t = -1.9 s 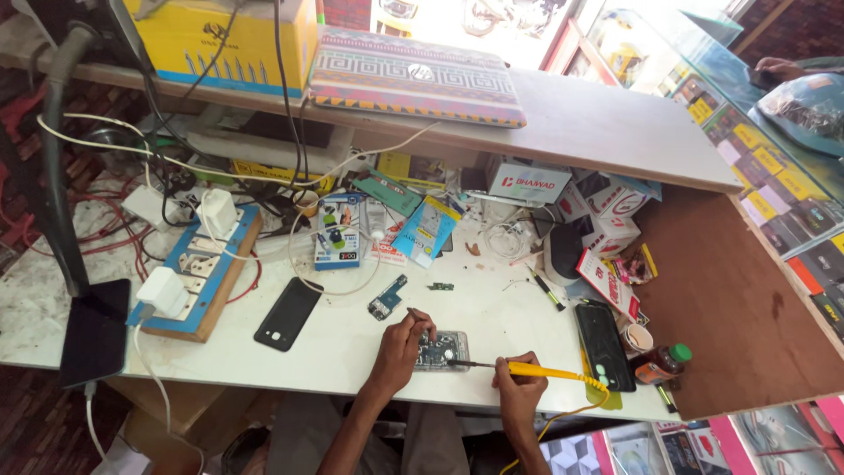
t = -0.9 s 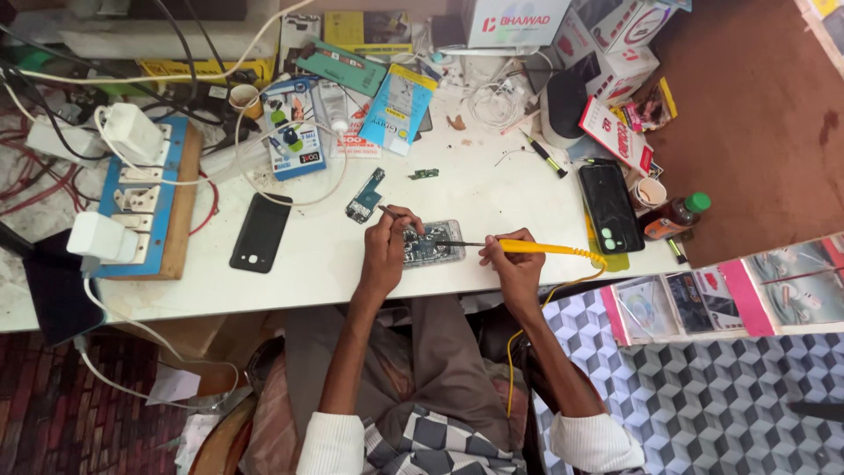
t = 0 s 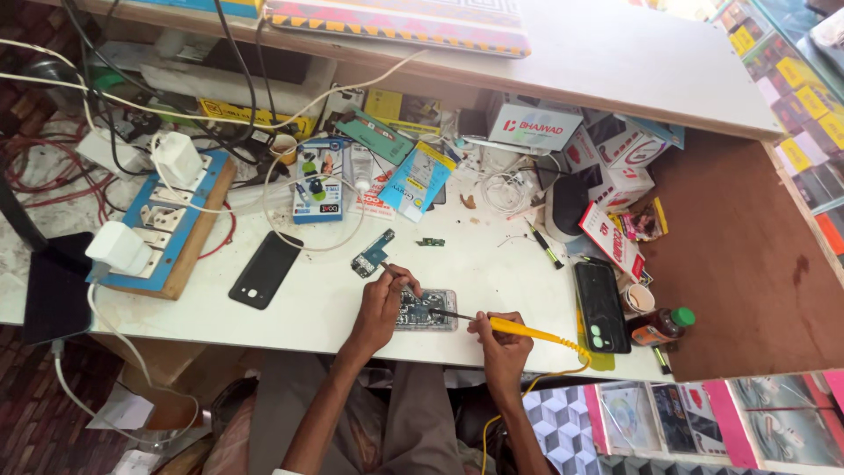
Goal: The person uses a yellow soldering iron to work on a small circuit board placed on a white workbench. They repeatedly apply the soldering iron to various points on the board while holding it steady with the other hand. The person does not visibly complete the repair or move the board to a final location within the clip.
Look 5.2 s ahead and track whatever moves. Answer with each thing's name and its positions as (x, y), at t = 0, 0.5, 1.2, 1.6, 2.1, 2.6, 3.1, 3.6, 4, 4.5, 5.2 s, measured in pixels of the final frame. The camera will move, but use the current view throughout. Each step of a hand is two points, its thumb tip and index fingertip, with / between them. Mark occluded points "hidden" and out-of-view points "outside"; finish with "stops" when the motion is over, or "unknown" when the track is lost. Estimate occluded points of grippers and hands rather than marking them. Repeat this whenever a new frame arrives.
left hand: (404, 275)/(411, 283) (406, 275)/(413, 284) (404, 277)/(412, 284) (397, 274)/(409, 283) (397, 276)/(408, 285) (398, 276)/(409, 283) (397, 275)/(409, 281) (397, 274)/(407, 281) (396, 275)/(406, 281) (394, 278)/(404, 282) (385, 266)/(400, 270)

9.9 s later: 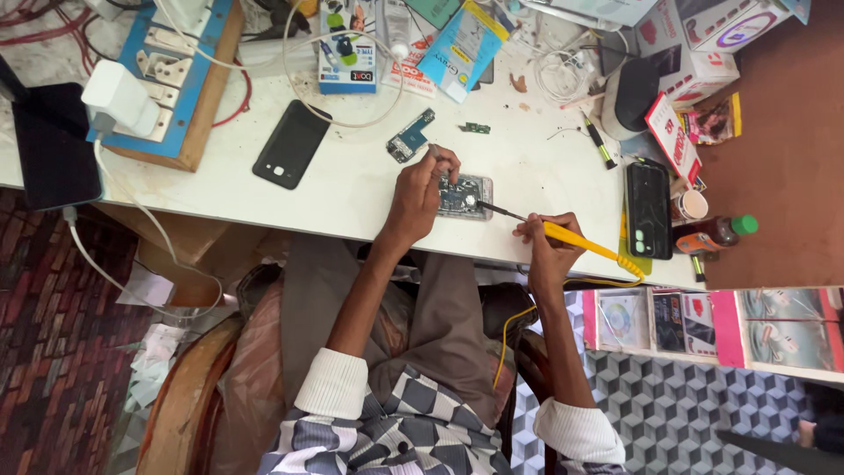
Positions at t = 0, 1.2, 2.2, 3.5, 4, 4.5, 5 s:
right hand: (534, 211)/(543, 218) (522, 213)/(536, 212) (529, 201)/(533, 209) (526, 205)/(530, 211) (523, 206)/(533, 202) (557, 207)/(547, 201) (549, 206)/(559, 196)

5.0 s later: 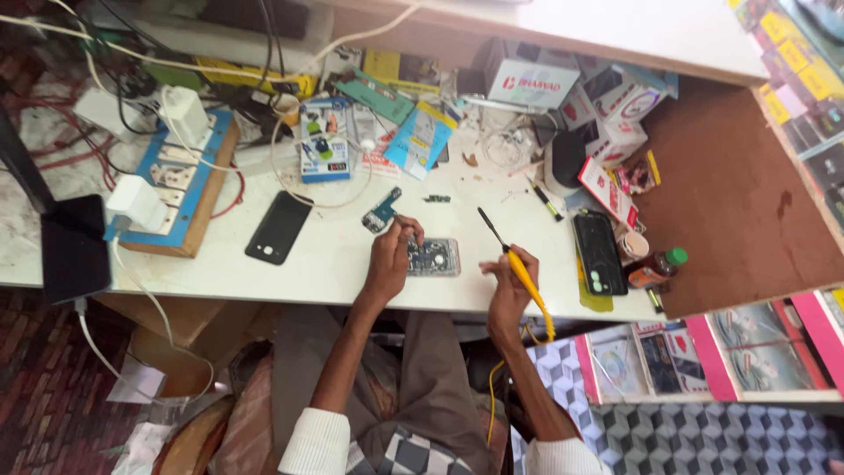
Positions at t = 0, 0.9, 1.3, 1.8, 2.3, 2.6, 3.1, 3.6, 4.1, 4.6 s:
right hand: (503, 255)/(512, 246) (507, 247)/(504, 264) (504, 248)/(499, 267) (498, 252)/(494, 267) (518, 249)/(509, 253) (500, 253)/(502, 265) (493, 255)/(495, 263) (492, 250)/(493, 259) (492, 256)/(494, 265) (496, 256)/(504, 258)

